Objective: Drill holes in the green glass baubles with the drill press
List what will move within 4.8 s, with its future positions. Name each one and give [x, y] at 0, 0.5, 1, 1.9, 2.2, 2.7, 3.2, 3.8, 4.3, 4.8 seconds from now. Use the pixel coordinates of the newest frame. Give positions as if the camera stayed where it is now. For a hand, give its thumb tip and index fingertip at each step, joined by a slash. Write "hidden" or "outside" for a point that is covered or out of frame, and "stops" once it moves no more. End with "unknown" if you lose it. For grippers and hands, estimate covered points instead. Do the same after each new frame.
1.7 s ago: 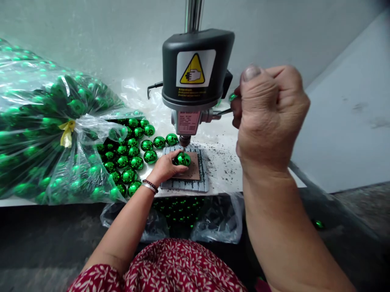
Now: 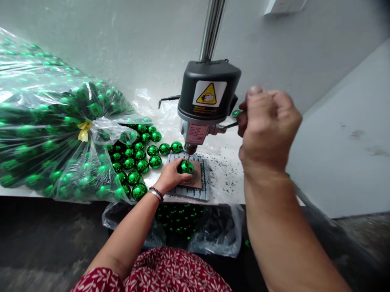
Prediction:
drill press lever with red grip: [236, 124] [237, 121] [236, 124] [241, 122] [241, 116] [241, 117] [239, 116] [240, 118] [235, 130] [233, 136]
green glass bauble: [186, 169] [188, 215] hidden hidden hidden hidden hidden hidden hidden hidden
green glass bauble: [140, 192] [140, 192] [142, 192] [177, 168] [182, 166] [186, 168] stops
left hand: [191, 176]/[187, 161] [183, 213]/[184, 188] [146, 198]/[143, 183] [179, 169]/[174, 161] [183, 167]/[179, 160] [188, 172]/[185, 160] [189, 173]/[186, 160] [192, 174]/[190, 159] stops
right hand: [253, 97]/[244, 119] [254, 83]/[241, 108] [258, 87]/[245, 112] [257, 81]/[257, 107] [250, 60]/[262, 88] [258, 58]/[265, 88] [260, 55]/[258, 90] [260, 75]/[259, 101] [256, 110]/[245, 124] [249, 127]/[239, 136]

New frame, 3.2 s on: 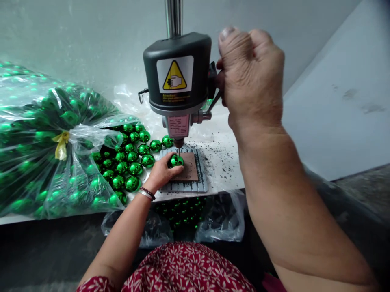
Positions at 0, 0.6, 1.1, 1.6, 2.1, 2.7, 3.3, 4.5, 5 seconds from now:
drill press lever with red grip: [217, 97] [217, 100] [214, 116] [213, 123] [214, 130] [213, 101] [215, 103] [217, 103] [221, 105]
green glass bauble: [176, 162] [179, 162] [180, 162] [180, 162] [180, 163] [177, 165] [182, 216] hidden hidden
green glass bauble: [147, 161] [147, 161] [147, 161] [147, 161] [147, 161] [147, 161] [147, 161] [165, 163] [175, 162]
left hand: [182, 167]/[177, 154] [185, 168]/[182, 153] [186, 168]/[182, 153] [186, 169]/[182, 152] [185, 169]/[180, 152] [184, 172]/[178, 155] [180, 206]/[178, 180] [162, 159]/[167, 162] [178, 161]/[178, 158]
right hand: [224, 12]/[233, 61] [230, 40]/[235, 75] [231, 86]/[224, 106] [227, 110]/[220, 121] [222, 131]/[218, 135] [225, 46]/[224, 81] [227, 42]/[226, 80] [230, 41]/[234, 80] [233, 46]/[239, 82]

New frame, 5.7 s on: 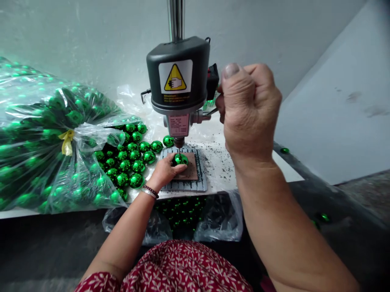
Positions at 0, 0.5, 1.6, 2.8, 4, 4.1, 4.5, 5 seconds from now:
drill press lever with red grip: [218, 109] [213, 121] [212, 114] [214, 107] [217, 111] [218, 111] [218, 112] [215, 115]
green glass bauble: [149, 157] [149, 157] [149, 157] [163, 158] [171, 159] [173, 160] [178, 161] [180, 162]
left hand: [186, 166]/[181, 157] [185, 167]/[181, 158] [184, 168]/[181, 160] [162, 162]/[162, 149] [177, 161]/[171, 153] [178, 162]/[173, 153] [183, 168]/[178, 153] [186, 169]/[180, 153]
right hand: [232, 67]/[228, 96] [220, 114]/[217, 121] [226, 85]/[222, 107] [232, 57]/[225, 91] [231, 68]/[229, 96] [233, 68]/[230, 96] [232, 70]/[230, 97] [227, 90]/[222, 108]

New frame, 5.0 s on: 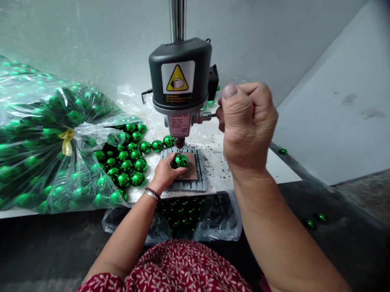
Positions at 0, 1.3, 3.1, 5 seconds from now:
drill press lever with red grip: [217, 115] [213, 122] [218, 110] [215, 101]
green glass bauble: [157, 146] [157, 146] [173, 161] [178, 163]
left hand: [186, 169]/[180, 153] [185, 171]/[180, 154] [177, 163]/[174, 152] [183, 170]/[180, 155]
right hand: [230, 90]/[224, 108] [222, 105]/[219, 117] [236, 72]/[227, 98] [225, 58]/[224, 84]

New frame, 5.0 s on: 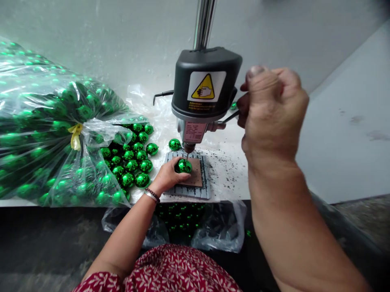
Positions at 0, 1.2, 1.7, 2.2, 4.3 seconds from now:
drill press lever with red grip: [238, 112] [240, 108] [240, 112] [243, 113] [231, 138]
green glass bauble: [175, 145] hidden [174, 160] [182, 166] [187, 167]
right hand: [258, 70]/[250, 96] [267, 61]/[256, 90] [263, 60]/[258, 89] [269, 63]/[262, 91] [237, 138]/[238, 144]

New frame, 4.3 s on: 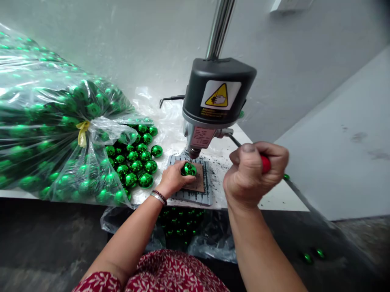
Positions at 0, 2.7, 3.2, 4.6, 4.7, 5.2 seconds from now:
drill press lever with red grip: [239, 145] hidden [248, 121] [251, 124] [252, 126] [249, 137]
green glass bauble: [146, 180] [151, 179] [161, 175] [189, 170] stops
left hand: [194, 178]/[190, 164] [151, 187]/[153, 169] [161, 173]/[162, 172] [193, 178]/[188, 162] stops

